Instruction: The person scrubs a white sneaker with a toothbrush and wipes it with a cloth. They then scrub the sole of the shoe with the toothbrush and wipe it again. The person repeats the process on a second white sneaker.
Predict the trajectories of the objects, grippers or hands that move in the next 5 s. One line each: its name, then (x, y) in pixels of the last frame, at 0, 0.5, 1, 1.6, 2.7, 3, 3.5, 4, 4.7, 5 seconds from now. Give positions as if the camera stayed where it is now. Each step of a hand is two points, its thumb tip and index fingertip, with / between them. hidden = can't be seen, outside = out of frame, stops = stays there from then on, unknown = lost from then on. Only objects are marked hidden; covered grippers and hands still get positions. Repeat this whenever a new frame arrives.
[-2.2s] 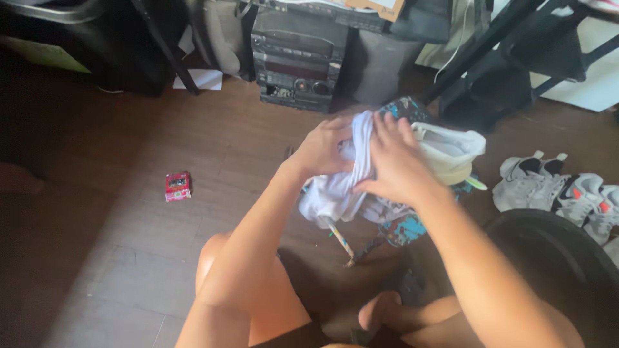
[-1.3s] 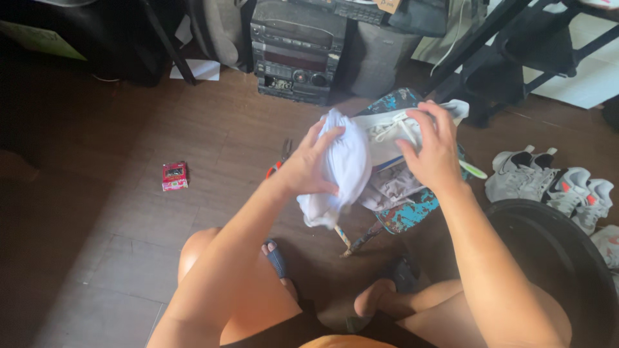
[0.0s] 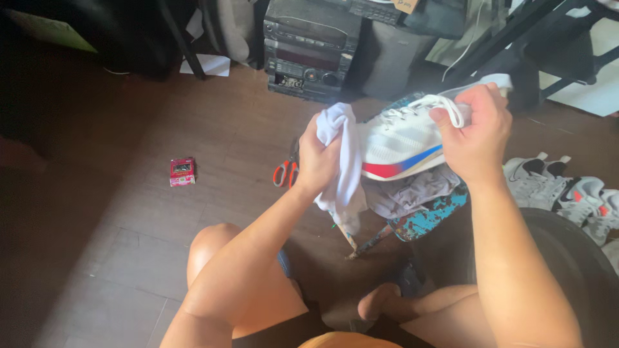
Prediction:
white sneaker with red and blue stripe: (418, 137) (392, 60) (412, 58) (432, 79) (305, 41) (322, 38) (338, 47) (316, 69) (382, 64) (394, 61)
white cloth: (340, 164) (348, 143) (347, 138) (344, 161) (416, 192) (423, 173) (356, 159) (368, 181) (373, 154) (364, 164)
left hand: (343, 132)/(339, 114) (374, 158)/(397, 129) (395, 165)/(385, 110) (348, 124)/(334, 79) (326, 106)/(265, 49) (336, 111)/(305, 70) (337, 107)/(318, 74) (284, 96)/(332, 84) (342, 115)/(344, 101) (342, 131)/(336, 100)
right hand: (430, 110)/(458, 111) (438, 102)/(434, 90) (442, 97)/(439, 86) (477, 90)/(460, 73) (477, 164)/(489, 151) (345, 118)/(332, 87) (372, 130)/(381, 126) (415, 151)/(413, 144) (362, 152)/(408, 100) (363, 169)/(365, 147)

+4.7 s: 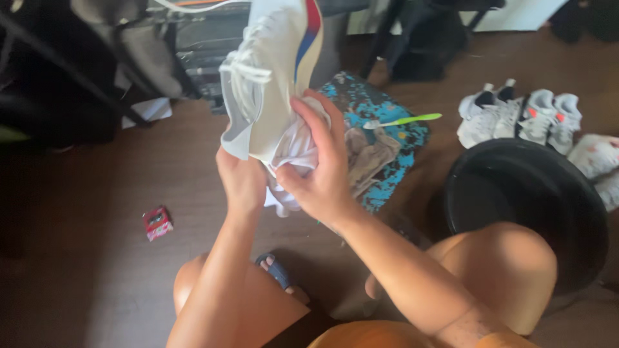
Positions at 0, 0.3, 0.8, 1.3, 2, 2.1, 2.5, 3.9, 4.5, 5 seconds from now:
white sneaker with red and blue stripe: (273, 77) (287, 70) (299, 74) (269, 57) (300, 70) (302, 69) (337, 69) (225, 103) (328, 57) (347, 67)
white cloth: (295, 159) (289, 172) (341, 82) (319, 156) (379, 75) (383, 65) (421, 44) (350, 153) (333, 154) (333, 154)
left hand: (259, 132)/(260, 118) (262, 147)/(250, 119) (250, 139)/(244, 112) (230, 123)/(220, 100) (261, 149)/(244, 116) (268, 157)/(248, 123) (295, 182)/(292, 161) (126, 72)/(135, 55) (295, 106)/(270, 66) (361, 103)/(356, 90)
right hand: (278, 163)/(297, 105) (291, 176)/(280, 157) (323, 99)/(326, 63) (307, 113)/(301, 81) (391, 28)/(405, 10) (384, 46)/(402, 30) outside (349, 118)/(350, 88) (392, 116)/(362, 88) (423, 130)/(397, 99)

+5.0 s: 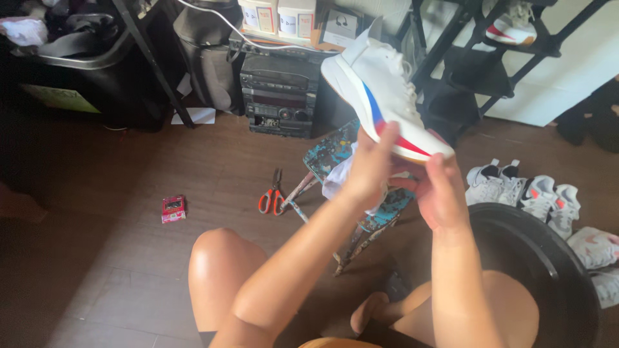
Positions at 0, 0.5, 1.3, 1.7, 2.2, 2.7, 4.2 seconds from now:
white sneaker with red and blue stripe: (387, 102) (413, 119) (562, 124) outside (608, 38) (595, 115) (572, 183)
left hand: (394, 129)/(389, 122) (475, 192)/(400, 153) (561, 176)/(552, 160) (582, 124)/(608, 92) (569, 92)/(600, 68) (597, 55)/outside (572, 118)/(575, 116)
right hand: (441, 156)/(423, 133) (515, 179)/(470, 154) (587, 192)/outside (589, 119)/outside (573, 71)/outside (556, 148)/(605, 149) (542, 237)/(584, 242)

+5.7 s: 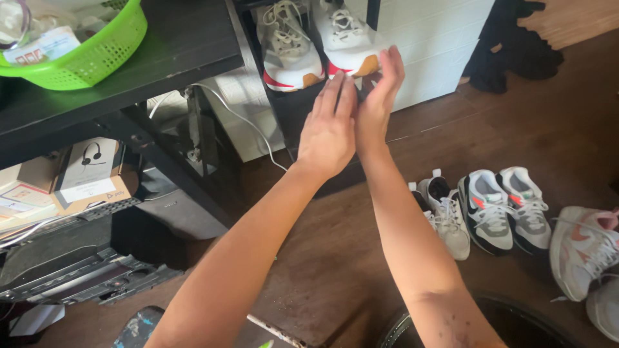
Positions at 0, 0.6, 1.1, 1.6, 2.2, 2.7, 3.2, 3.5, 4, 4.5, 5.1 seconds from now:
white Nike sneaker with black lining: (426, 213) (426, 213) (426, 213) (411, 237) (375, 250) outside outside outside outside outside outside
white Nike sneaker with black lining: (449, 217) (449, 217) (449, 217) (451, 225) (365, 208) (337, 311) outside outside outside outside outside
left hand: (348, 124)/(345, 79) (314, 138)/(307, 93) (334, 187)/(326, 145) (364, 342)/(377, 294) outside outside outside outside outside outside outside
right hand: (353, 80)/(382, 51) (342, 101)/(364, 64) (357, 132)/(378, 109) (414, 225)/(421, 201) (394, 255)/(401, 228) outside outside outside outside outside outside

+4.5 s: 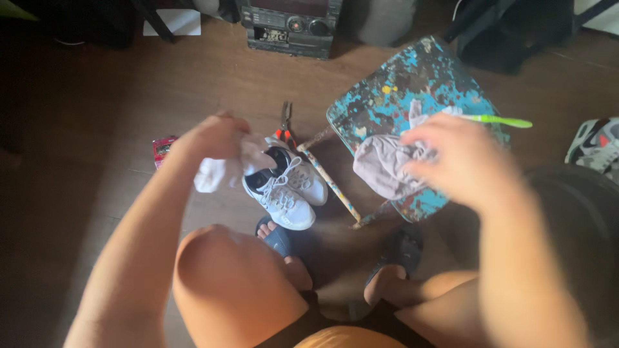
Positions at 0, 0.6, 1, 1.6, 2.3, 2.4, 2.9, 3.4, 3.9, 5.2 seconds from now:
green and white toothbrush: (486, 119) (486, 119) (486, 119) (486, 119) (500, 116) (503, 108) outside (505, 267) outside (548, 142)
white Nike sneaker with black lining: (279, 196) (293, 189) (248, 155) (435, 111) (436, 130) (435, 131) (559, 153) outside (572, 126) (438, 115)
left hand: (233, 149)/(243, 130) (292, 189)/(283, 160) (240, 142)/(232, 122) (454, 60)/(485, 13) (423, 120)/(448, 44) (423, 122)/(453, 48) (560, 140)/outside outside (573, 86)/outside (432, 143)/(475, 90)
right hand: (407, 169)/(406, 145) (336, 197)/(337, 181) (359, 202)/(357, 185) (472, 195)/(493, 150) (506, 133)/(512, 122) (519, 123)/(523, 116) outside (508, 281)/(504, 279) outside (569, 160)/(550, 155)

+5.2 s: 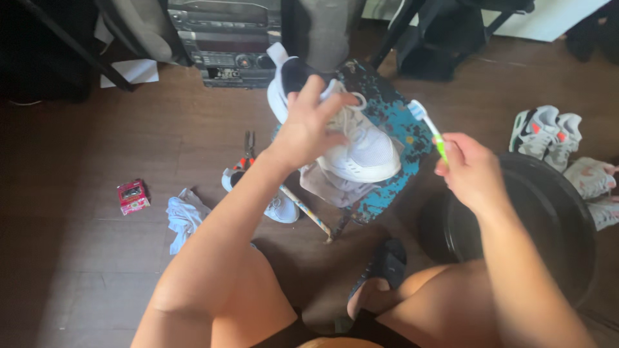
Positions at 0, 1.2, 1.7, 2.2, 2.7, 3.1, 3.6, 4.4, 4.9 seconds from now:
grey rag: (334, 187) (356, 168) (490, 145) (543, 157) (538, 128) (429, 188) (533, 222) (517, 244) (486, 245)
green and white toothbrush: (433, 133) (401, 114) hidden hidden hidden (410, 107) (376, 123) stops
white Nike sneaker with black lining: (339, 126) (249, 129) (283, 124) (331, 131) (350, 132) stops
left hand: (342, 148)/(355, 103) (233, 104)/(231, 76) (279, 102)/(286, 80) (341, 115)/(351, 97) (504, 165)/(496, 130) (427, 218)/(419, 198) (513, 221)/(510, 201) (488, 245)/(492, 232) (490, 226)/(482, 240)
right hand: (449, 144)/(438, 143) (401, 137)/(408, 129) (526, 128)/(527, 123) (590, 119)/(591, 118) (519, 74)/(533, 72) (424, 119)/(429, 104) (529, 237)/(535, 234) (537, 254)/(537, 248) (515, 230)/(497, 241)

